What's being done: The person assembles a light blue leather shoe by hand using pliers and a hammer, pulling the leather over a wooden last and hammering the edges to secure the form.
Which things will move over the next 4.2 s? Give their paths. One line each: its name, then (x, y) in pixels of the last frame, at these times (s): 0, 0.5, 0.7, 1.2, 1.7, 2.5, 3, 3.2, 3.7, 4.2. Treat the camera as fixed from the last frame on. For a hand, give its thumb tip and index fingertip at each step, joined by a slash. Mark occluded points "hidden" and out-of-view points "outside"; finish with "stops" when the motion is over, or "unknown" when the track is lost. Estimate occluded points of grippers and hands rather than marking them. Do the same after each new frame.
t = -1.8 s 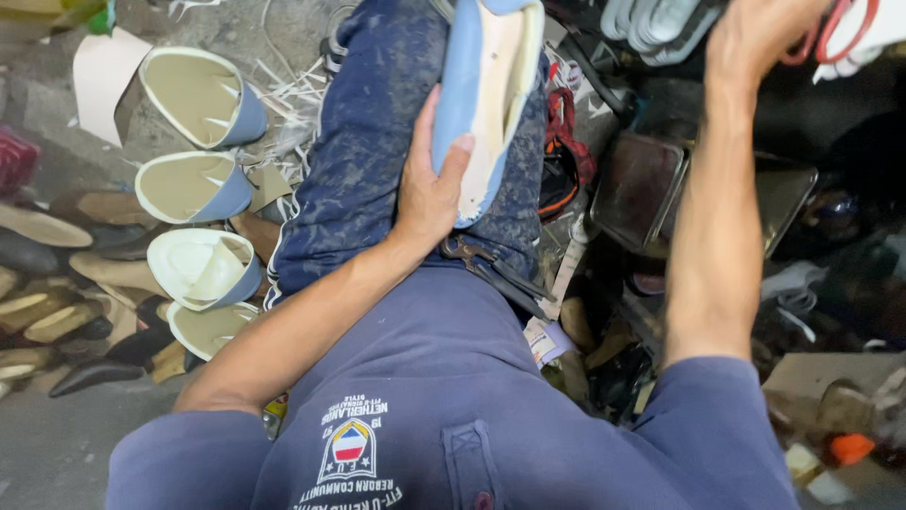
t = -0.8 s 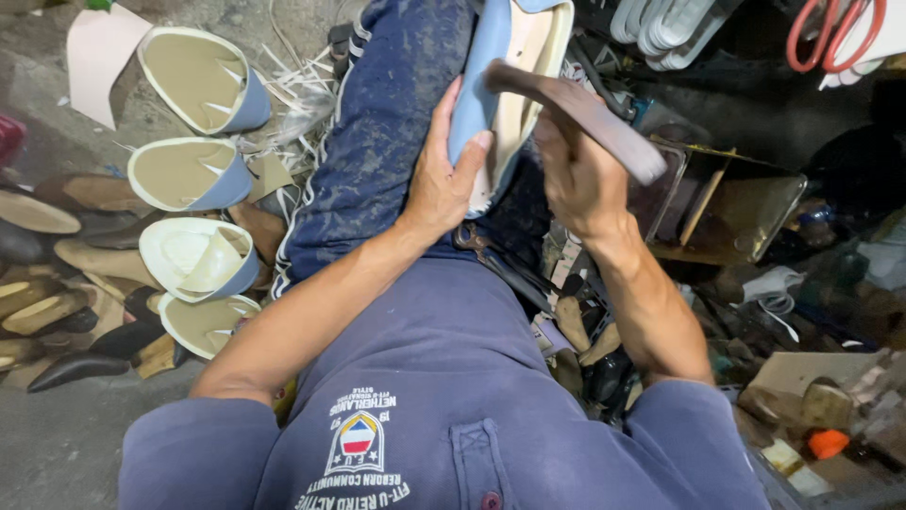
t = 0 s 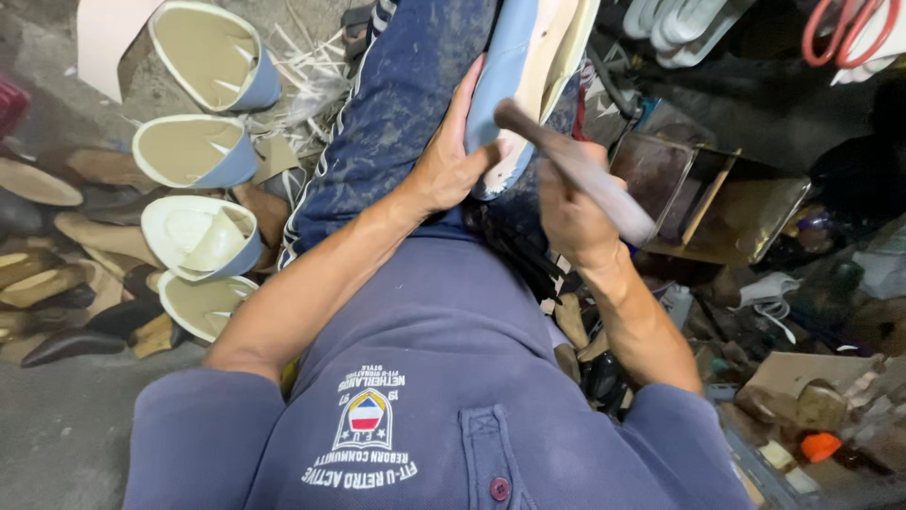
light blue leather shoe on wooden last: (528, 78) (522, 78) (551, 76) (535, 75) (527, 65) (555, 97) (561, 93) (564, 87) (550, 75) (545, 72)
cobbler's hammer with wooden handle: (578, 170) (533, 199) (621, 209) (617, 160) (572, 161) (722, 173) (680, 150) (630, 149) (645, 127) (618, 106)
left hand: (507, 144)/(476, 67) (507, 161)/(478, 59) (494, 166)/(490, 51) (490, 128)/(490, 67) (492, 128)/(485, 67) (489, 155)/(495, 108) (504, 159)/(509, 113) (502, 152)/(505, 103) (496, 125)/(496, 67) (495, 128)/(492, 67)
right hand: (551, 172)/(552, 153) (534, 193)/(510, 149) (591, 200)/(576, 186) (580, 160)/(570, 131) (552, 169)/(540, 164) (674, 167)/(669, 162) (643, 148)/(641, 162) (610, 140)/(604, 113) (608, 132)/(613, 99) (586, 123)/(585, 80)

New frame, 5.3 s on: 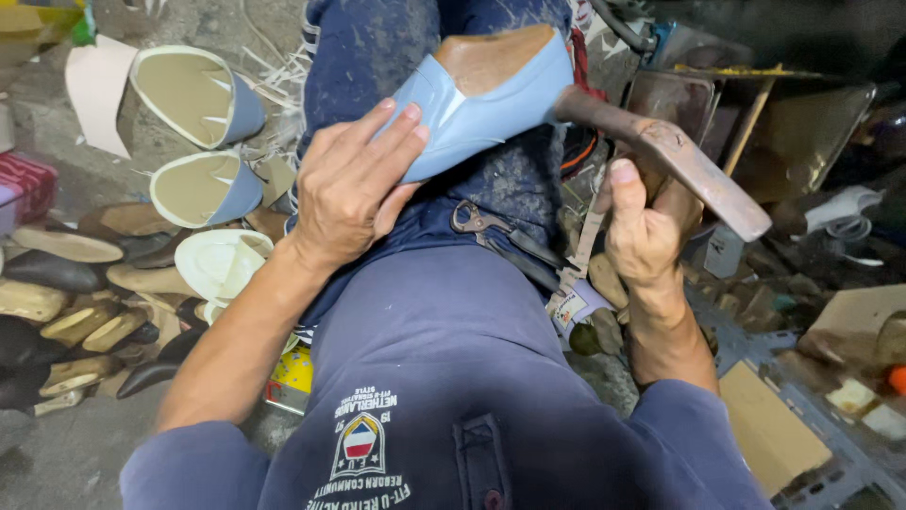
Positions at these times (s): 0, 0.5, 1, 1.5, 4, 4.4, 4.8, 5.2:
light blue leather shoe on wooden last: (474, 105) (475, 109) (480, 99) (516, 89) (475, 103) (460, 115) (469, 113) (531, 188)
cobbler's hammer with wooden handle: (665, 149) (676, 168) hidden hidden hidden hidden hidden outside
left hand: (423, 175)/(423, 129) (424, 190)/(432, 146) (452, 165)/(420, 121) (522, 150)/(499, 55) (474, 89)/(451, 62) (465, 79)/(460, 42) (446, 230)/(414, 101) (449, 239)/(463, 99)

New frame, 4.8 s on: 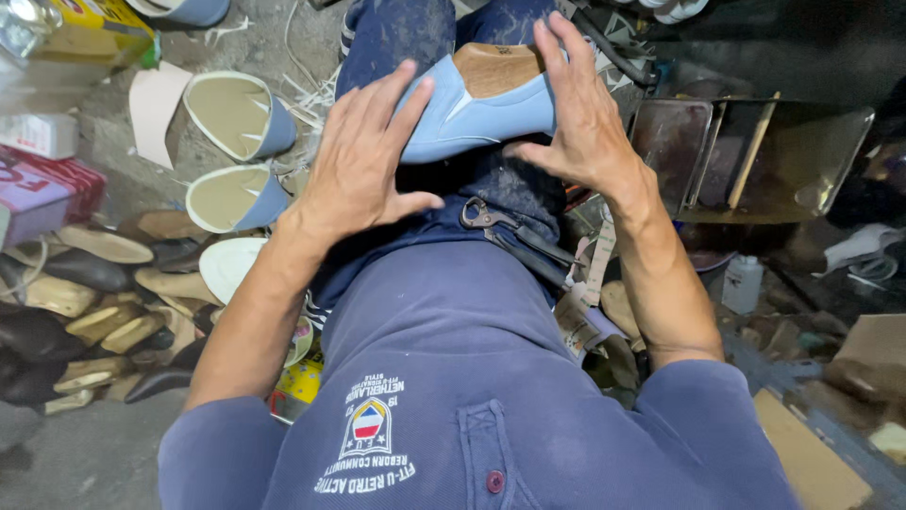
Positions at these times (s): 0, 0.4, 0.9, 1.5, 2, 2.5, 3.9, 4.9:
light blue leather shoe on wooden last: (474, 102) (524, 145) (482, 155) (468, 152) (463, 48) (491, 17) (453, 10) (460, 46)
dark-handled metal pliers: (515, 235) hidden hidden hidden (509, 229) (525, 192) (475, 65) (466, 113)
left hand: (452, 210)/(426, 83) (451, 194)/(466, 78) (481, 193)/(382, 108) (465, 229)/(459, 121) (440, 103)/(415, 36) (496, 25)/(489, 26) (411, 36)/outside (407, 86)/(422, 19)
right hand: (506, 153)/(541, 29) (540, 222)/(686, 114) (493, 183)/(634, 107) (466, 211)/(574, 89) (528, 245)/(536, 231) (512, 228)/(506, 213) (495, 123)/(490, 127) (478, 149)/(479, 139)

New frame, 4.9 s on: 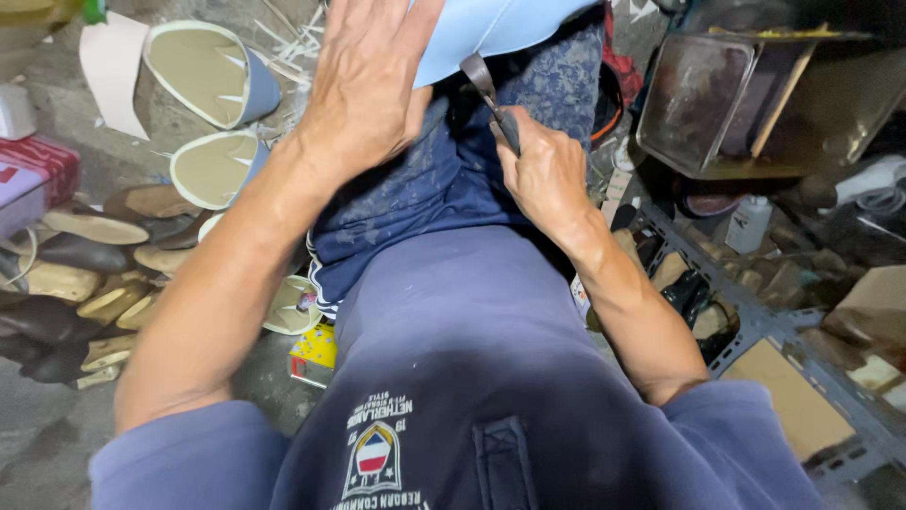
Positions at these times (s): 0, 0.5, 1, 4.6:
light blue leather shoe on wooden last: (488, 28) (464, 44) (445, 57) hidden
dark-handled metal pliers: (491, 102) (506, 104) (538, 81) (634, 105)
right hand: (501, 134)/(502, 121) (504, 149)/(501, 135) (528, 118)/(558, 73) (614, 104)/(642, 108)

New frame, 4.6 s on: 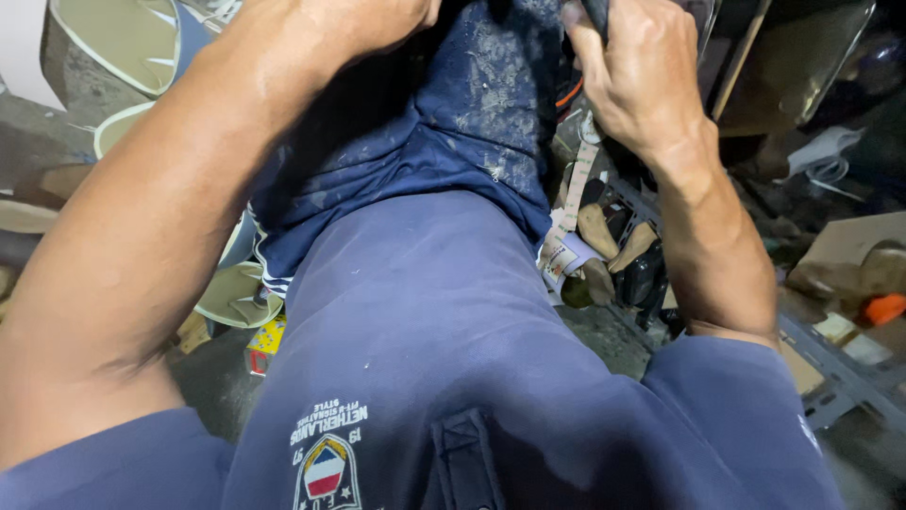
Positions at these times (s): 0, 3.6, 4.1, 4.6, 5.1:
dark-handled metal pliers: (595, 14) (465, 132) stops

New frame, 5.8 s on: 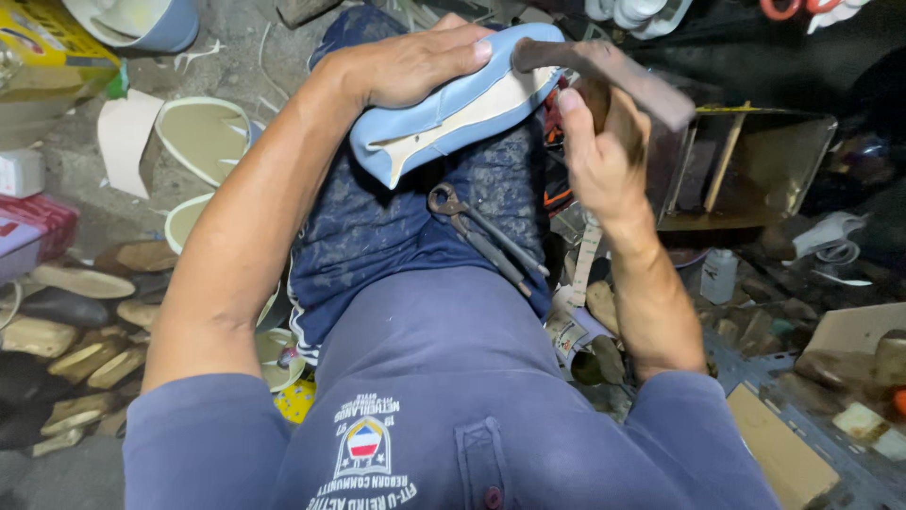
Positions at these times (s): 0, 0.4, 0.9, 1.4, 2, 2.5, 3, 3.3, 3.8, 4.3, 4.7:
light blue leather shoe on wooden last: (456, 105) (464, 100) (468, 96) (461, 94) (465, 97) (461, 92) (461, 100) (488, 158) (477, 122) (472, 113) (481, 127)
cobbler's hammer with wooden handle: (606, 74) (499, 158) (463, 169) (464, 158) (509, 186) (545, 138) (586, 88) (708, 141) (640, 166) (475, 160) (454, 210)
left hand: (489, 50)/(513, 43) (491, 44)/(498, 67) (493, 44)/(510, 49) (492, 40)/(508, 37) (494, 45)/(505, 52) (491, 38)/(505, 47) (485, 43)/(502, 55) (472, 203)/(446, 116) (437, 174)/(423, 119) (428, 173)/(331, 88) (409, 181)/(347, 86)
right hand: (574, 98)/(580, 110) (491, 153)/(475, 117) (458, 176)/(445, 147) (456, 166)/(462, 153) (458, 181)/(485, 195) (505, 152)/(508, 136) (562, 107)/(561, 135) (663, 147)/(640, 178) (596, 187)/(587, 168) (460, 185)/(440, 146) (434, 216)/(414, 192)

